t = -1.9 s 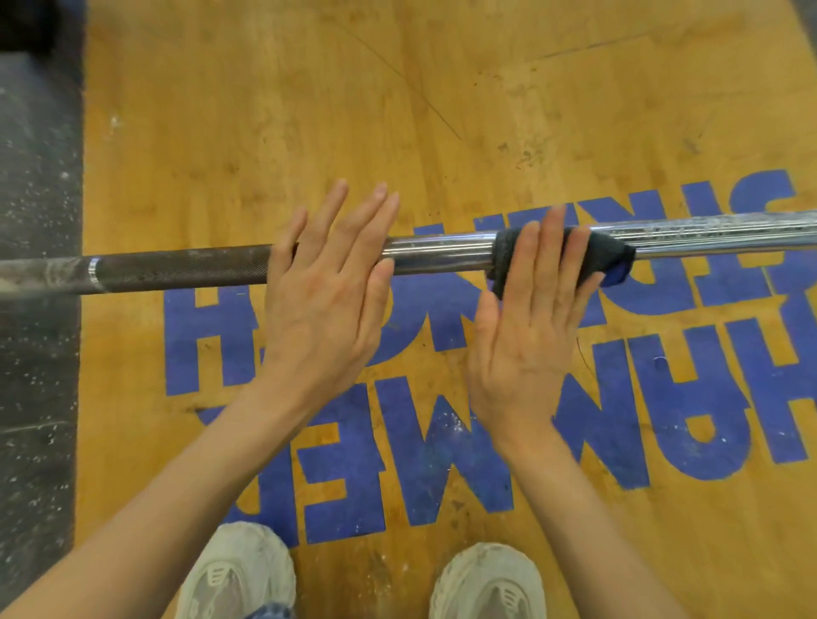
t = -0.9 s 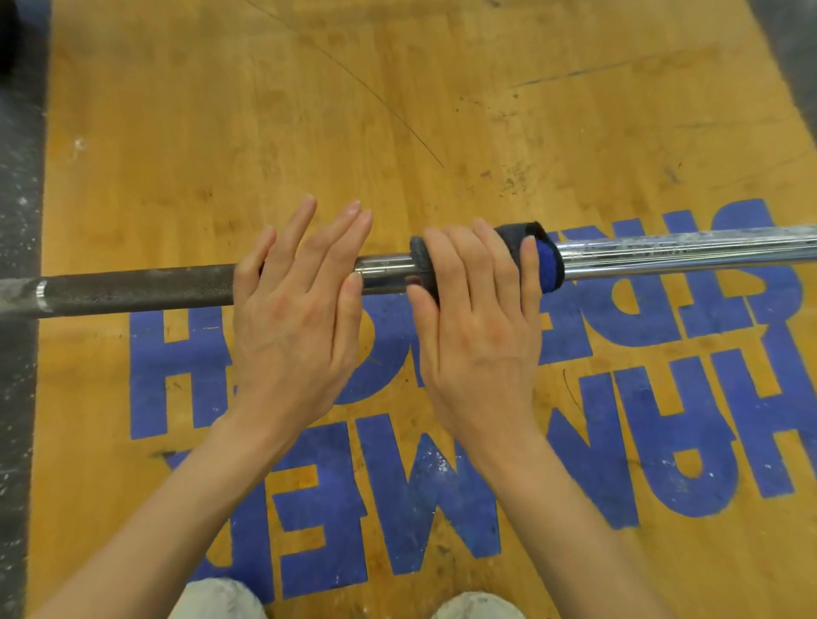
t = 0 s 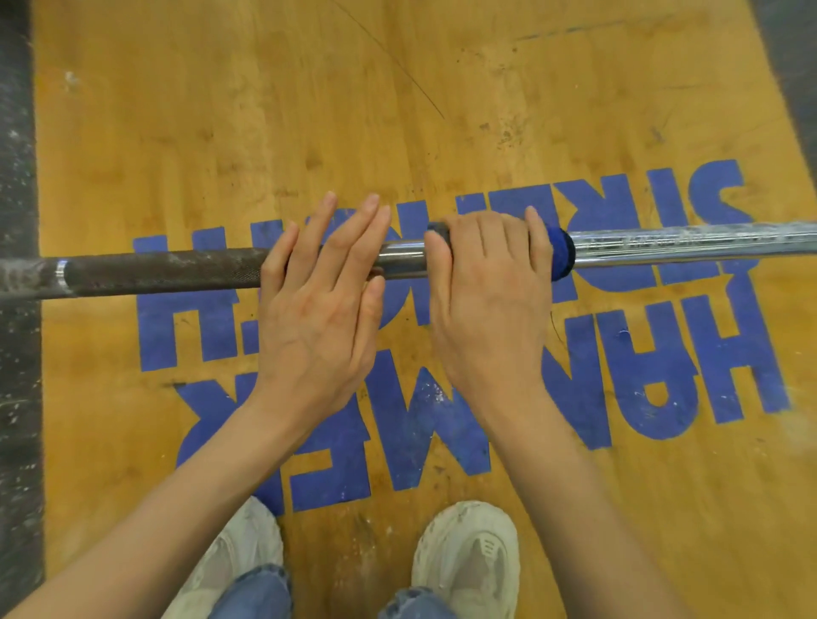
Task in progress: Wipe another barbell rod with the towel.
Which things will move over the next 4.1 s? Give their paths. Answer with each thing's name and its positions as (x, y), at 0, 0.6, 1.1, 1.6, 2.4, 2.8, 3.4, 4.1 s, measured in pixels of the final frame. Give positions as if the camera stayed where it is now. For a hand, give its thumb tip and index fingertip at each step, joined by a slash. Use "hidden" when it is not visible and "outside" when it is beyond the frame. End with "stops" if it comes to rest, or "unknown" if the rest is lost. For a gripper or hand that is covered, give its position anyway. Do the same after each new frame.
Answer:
dark grey and blue towel: (503, 251) (514, 307) (518, 336) (526, 324) (600, 319) (644, 314) (562, 276) (551, 205)
steel barbell: (587, 249) (581, 315) (584, 347) (627, 335) (681, 311) (720, 305) (689, 268) (651, 191)
left hand: (364, 267)/(374, 201) (407, 303)/(406, 233) (415, 349)/(414, 271) (447, 355)/(445, 275) (452, 342)/(444, 260) (455, 326)/(450, 252) (452, 266)/(443, 209) (445, 167)/(440, 152)
right hand: (446, 223)/(452, 237) (482, 248)/(468, 287) (476, 328)/(469, 315) (475, 334)/(478, 283) (555, 330)/(566, 272) (600, 322)/(613, 265) (517, 305)/(546, 245) (522, 237)/(543, 171)

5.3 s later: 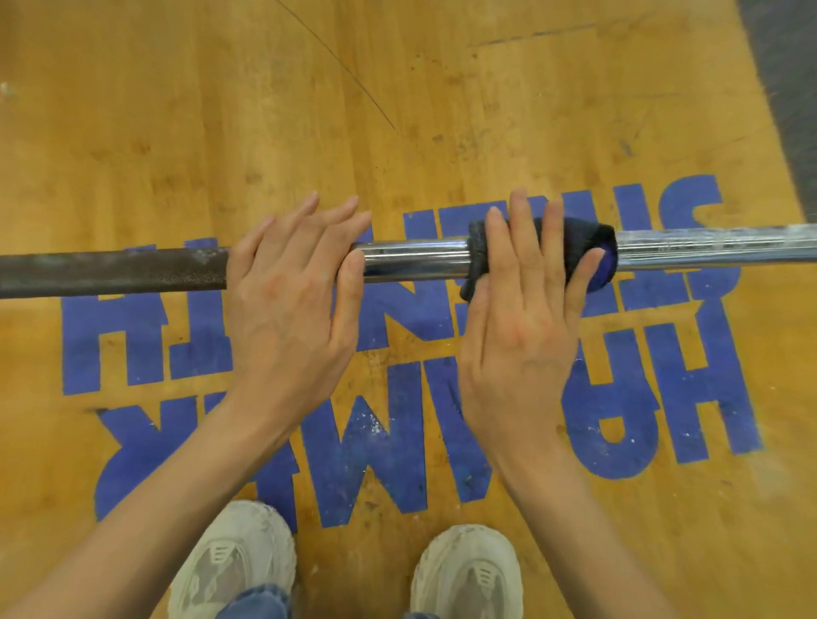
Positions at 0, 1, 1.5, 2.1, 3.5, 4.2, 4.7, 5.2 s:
dark grey and blue towel: (541, 255) (578, 377) (515, 411) (516, 408) (566, 377) (622, 354) (606, 341) (658, 313)
steel barbell: (562, 254) (560, 387) (557, 416) (563, 402) (602, 381) (627, 359) (629, 335) (631, 304)
left hand: (346, 242)/(360, 210) (370, 378)/(357, 295) (369, 418)/(365, 335) (371, 400)/(364, 321) (417, 401)/(424, 319) (421, 381)/(428, 301) (426, 347)/(423, 273) (438, 308)/(427, 243)
right hand: (497, 270)/(504, 206) (530, 343)/(506, 351) (470, 371)/(453, 394) (446, 316)/(457, 391) (500, 370)/(495, 322) (545, 361)/(561, 301) (566, 364)/(586, 294) (591, 314)/(644, 271)

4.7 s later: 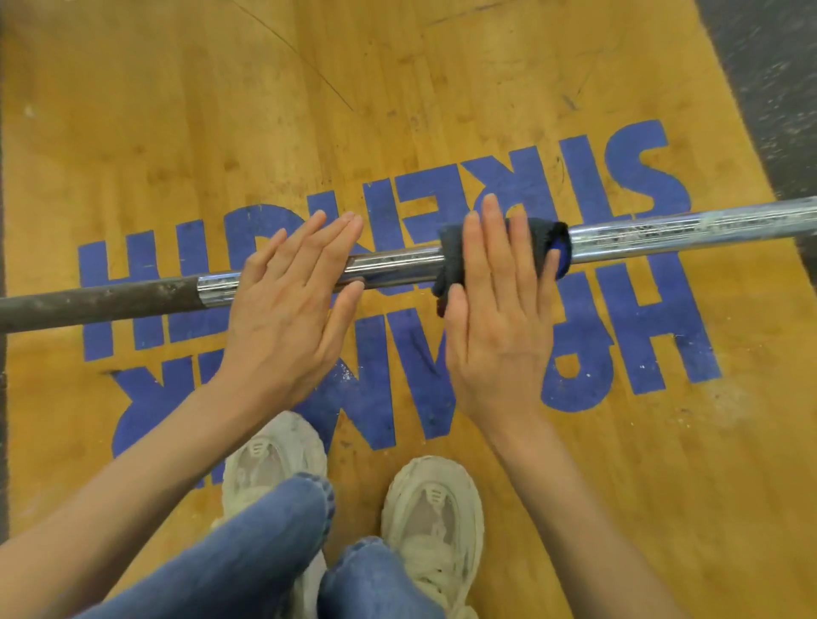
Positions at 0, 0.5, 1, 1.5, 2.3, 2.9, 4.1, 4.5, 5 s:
dark grey and blue towel: (504, 255) (551, 228) (431, 204) (512, 162) (470, 207) (532, 260) (530, 319) (517, 309) (517, 307)
steel barbell: (530, 251) (531, 224) (519, 185) (504, 159) (498, 207) (492, 262) (494, 325) (485, 313) (475, 299)
left hand: (351, 274)/(348, 215) (357, 240)/(352, 190) (349, 193)/(351, 169) (346, 163)/(342, 145) (355, 235)/(332, 171) (404, 220)/(384, 166) (413, 299)/(402, 246) (410, 291)/(415, 241) (407, 275)/(418, 243)
right hand: (471, 279)/(485, 217) (491, 234)/(539, 194) (394, 223)/(434, 178) (461, 166)/(502, 127) (417, 200)/(413, 189) (507, 241)/(502, 222) (474, 292)/(476, 314) (471, 248)/(473, 306) (485, 237)/(482, 264)

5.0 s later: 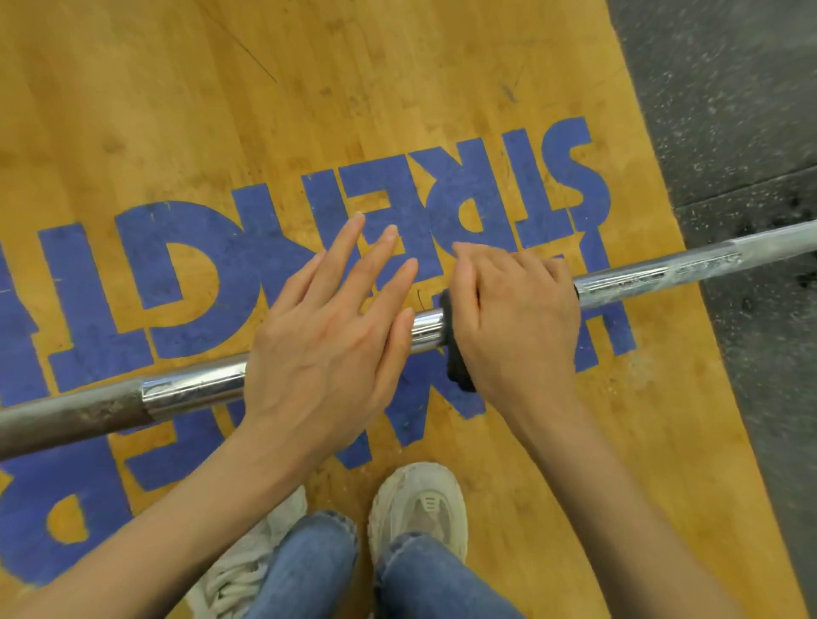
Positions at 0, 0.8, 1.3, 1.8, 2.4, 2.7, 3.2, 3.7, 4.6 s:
dark grey and blue towel: (508, 322) (529, 283) (592, 263) (528, 266) (600, 242) (611, 224) (541, 184) (567, 151) (558, 153)
steel barbell: (472, 320) (470, 296) (499, 288) (496, 274) (489, 270) (487, 250) (483, 194) (465, 157) (458, 172)
left hand: (401, 300)/(400, 258) (435, 279)/(427, 223) (447, 278)/(443, 233) (443, 250)/(430, 224) (435, 231)/(427, 225) (428, 206)/(418, 223) (466, 168)/(453, 127) (448, 118)/(443, 85) (450, 138)/(442, 100)
right hand: (477, 254)/(463, 276) (495, 287)/(489, 244) (550, 278)/(544, 226) (488, 299)/(476, 238) (548, 258)/(551, 202) (571, 243)/(577, 183) (480, 226)/(512, 148) (523, 192)/(548, 116) (517, 129)/(499, 159)

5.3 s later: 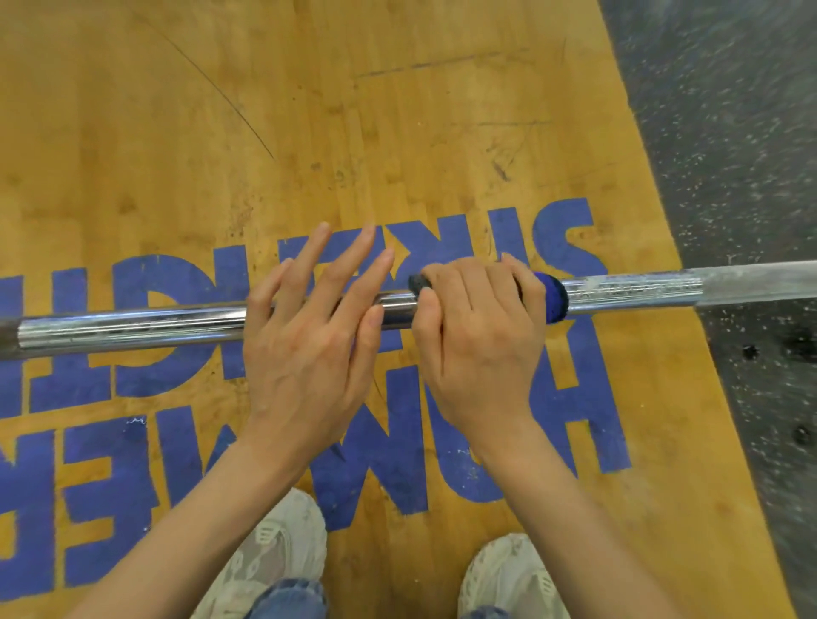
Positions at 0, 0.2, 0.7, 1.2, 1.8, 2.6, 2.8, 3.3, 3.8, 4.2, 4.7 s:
dark grey and blue towel: (493, 297) (503, 317) (505, 308) (604, 299) (551, 313) (567, 382) (576, 395) (591, 378) (604, 355) (604, 322) (576, 276)
steel barbell: (377, 311) (383, 321) (380, 322) (382, 309) (404, 325) (420, 404) (417, 412) (424, 399) (418, 373) (406, 343) (411, 277)
left hand: (365, 292)/(379, 240) (387, 297)/(389, 244) (427, 286)/(421, 222) (430, 276)/(426, 221) (428, 303)/(420, 247) (461, 366)/(458, 308) (458, 379)/(456, 316) (463, 365)/(462, 306) (458, 335)/(456, 288) (449, 296)/(457, 269) (449, 230)/(454, 239)
right hand: (445, 264)/(437, 295) (448, 248)/(455, 289) (453, 321)/(462, 268) (555, 314)/(586, 258) (507, 331)/(508, 276) (511, 374)/(501, 361) (528, 407)/(518, 373) (550, 366)/(545, 337) (550, 353)/(550, 325) (565, 319)/(558, 277) (508, 290)/(539, 238)

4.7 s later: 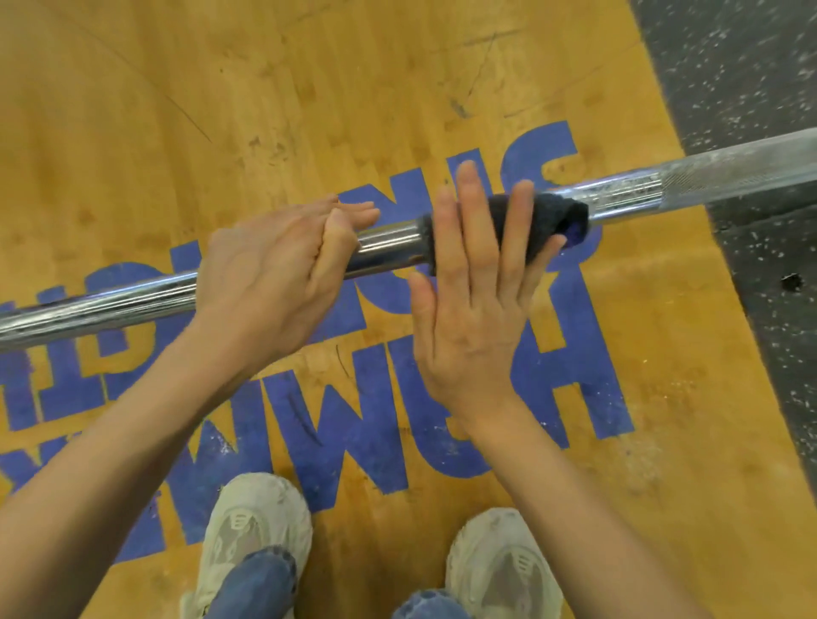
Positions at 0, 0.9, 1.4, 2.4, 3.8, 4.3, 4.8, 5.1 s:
dark grey and blue towel: (506, 231) (550, 158) (522, 216) (528, 238) (550, 283) (624, 283) (619, 224) (607, 194)
steel barbell: (319, 259) (308, 223) (296, 274) (276, 304) (279, 342) (286, 349) (310, 293) (296, 262)
left hand: (335, 201)/(376, 205) (327, 159)/(348, 118) (367, 216)/(363, 134) (397, 257)/(401, 189) (435, 292)/(428, 214) (438, 290)/(435, 221) (415, 221)/(419, 175) (406, 193)/(407, 149)
right hand: (428, 259)/(453, 192) (487, 156)/(482, 129) (452, 205)/(457, 206) (455, 240)/(451, 217) (490, 252)/(497, 280) (554, 303)/(592, 224) (557, 245)/(584, 164) (551, 163)/(548, 164)

